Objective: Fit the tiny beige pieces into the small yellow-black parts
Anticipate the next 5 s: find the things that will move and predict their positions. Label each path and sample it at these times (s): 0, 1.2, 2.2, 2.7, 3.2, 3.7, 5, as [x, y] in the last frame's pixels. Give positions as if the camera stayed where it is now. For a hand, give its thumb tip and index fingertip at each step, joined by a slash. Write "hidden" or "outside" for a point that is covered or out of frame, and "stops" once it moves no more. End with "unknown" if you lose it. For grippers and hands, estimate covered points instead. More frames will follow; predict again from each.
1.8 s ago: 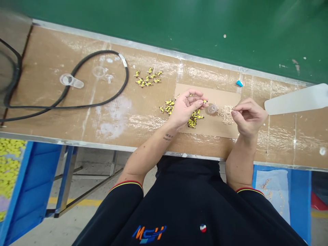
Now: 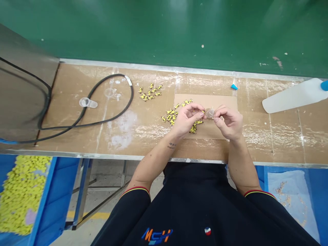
small yellow-black part: [203, 111] [209, 116] [208, 119] [205, 115] [208, 117] [207, 117] hidden
left hand: [207, 114]/[203, 111] [211, 119]/[206, 117] [209, 119]/[209, 120] [205, 118]/[206, 115] [207, 120]/[208, 116] [205, 119]/[207, 118] [199, 116]/[198, 116]
right hand: [213, 118]/[213, 121] [209, 117]/[210, 120] [207, 119]/[210, 121] [206, 120]/[210, 116] [209, 121]/[213, 121] [206, 122]/[210, 122] [207, 132]/[216, 128]

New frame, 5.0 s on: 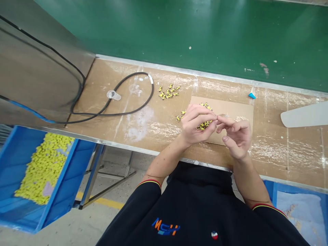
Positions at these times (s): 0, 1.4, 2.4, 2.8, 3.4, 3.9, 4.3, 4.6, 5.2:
left hand: [217, 120]/[217, 120] [219, 124]/[219, 124] [218, 122]/[217, 121] [216, 119]/[214, 122] [210, 116]/[208, 121] [211, 116]/[209, 120] [211, 119]/[213, 120] stops
right hand: [222, 137]/[232, 135] [210, 146]/[217, 147] [211, 150]/[221, 146] [215, 145]/[226, 144] [207, 142]/[215, 142] [215, 142]/[227, 136] [230, 149]/[235, 135] [223, 147]/[234, 137] [225, 145]/[235, 134]

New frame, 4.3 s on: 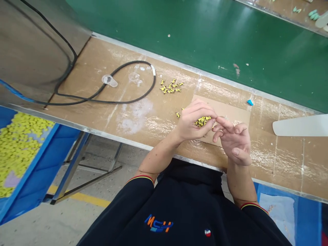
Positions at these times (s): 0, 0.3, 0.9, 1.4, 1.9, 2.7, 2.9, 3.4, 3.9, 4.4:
left hand: [215, 120]/[217, 121] [213, 119]/[214, 121] [212, 119]/[213, 122] [213, 122]/[215, 123] [213, 121]/[214, 125] [211, 117]/[212, 120] [209, 117]/[210, 120] [211, 120]/[211, 125] [215, 124]/[213, 128] [218, 125]/[217, 126]
right hand: [230, 150]/[235, 138] [222, 148]/[234, 139] [225, 146]/[236, 136] [232, 147]/[239, 136] [231, 146]/[239, 135] [221, 145]/[233, 136] [216, 145]/[229, 137] [221, 141]/[233, 134] [229, 143]/[238, 133] [232, 144]/[240, 133]

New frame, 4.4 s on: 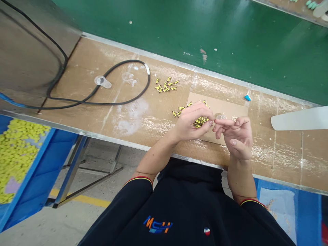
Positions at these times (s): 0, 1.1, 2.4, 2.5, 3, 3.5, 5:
left hand: [214, 122]/[213, 123] [214, 120]/[214, 122] [211, 118]/[211, 122] [210, 117]/[210, 122] [207, 116]/[207, 121] [210, 121]/[208, 125] [207, 120]/[207, 124]
right hand: [229, 141]/[237, 130] [226, 142]/[237, 132] [218, 141]/[234, 135] [217, 140]/[232, 135] [212, 139]/[225, 133] [221, 140]/[233, 131] [217, 138]/[230, 132]

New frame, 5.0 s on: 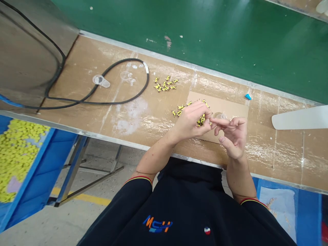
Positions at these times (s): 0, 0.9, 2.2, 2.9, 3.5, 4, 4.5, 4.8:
left hand: [207, 119]/[207, 124] [211, 121]/[214, 125] [215, 119]/[215, 118] [213, 116]/[212, 119] [214, 119]/[213, 115] [211, 114]/[212, 117] [208, 114]/[207, 119] [207, 116]/[206, 121]
right hand: [217, 138]/[230, 131] [224, 140]/[235, 130] [205, 142]/[218, 141] [203, 139]/[209, 136] [205, 143]/[219, 137] [208, 141]/[223, 141] [207, 141]/[218, 139] [203, 146]/[218, 141]

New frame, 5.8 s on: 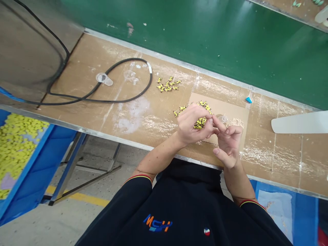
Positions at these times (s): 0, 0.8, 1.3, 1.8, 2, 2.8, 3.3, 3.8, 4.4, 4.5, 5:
left hand: [210, 118]/[211, 121] [211, 119]/[207, 125] [214, 121]/[213, 121] [210, 115]/[209, 121] [208, 116]/[208, 122] [211, 123]/[207, 126] [217, 124]/[212, 123] [214, 118]/[214, 121] [213, 118]/[213, 120] [213, 117]/[214, 120] [216, 121]/[214, 122]
right hand: [212, 149]/[225, 140] [222, 146]/[232, 135] [221, 146]/[232, 137] [211, 143]/[226, 139] [211, 144]/[226, 139] [225, 148]/[232, 134] [229, 149]/[237, 135] [219, 149]/[232, 138] [218, 150]/[231, 137] [217, 149]/[230, 137] [222, 152]/[231, 139]

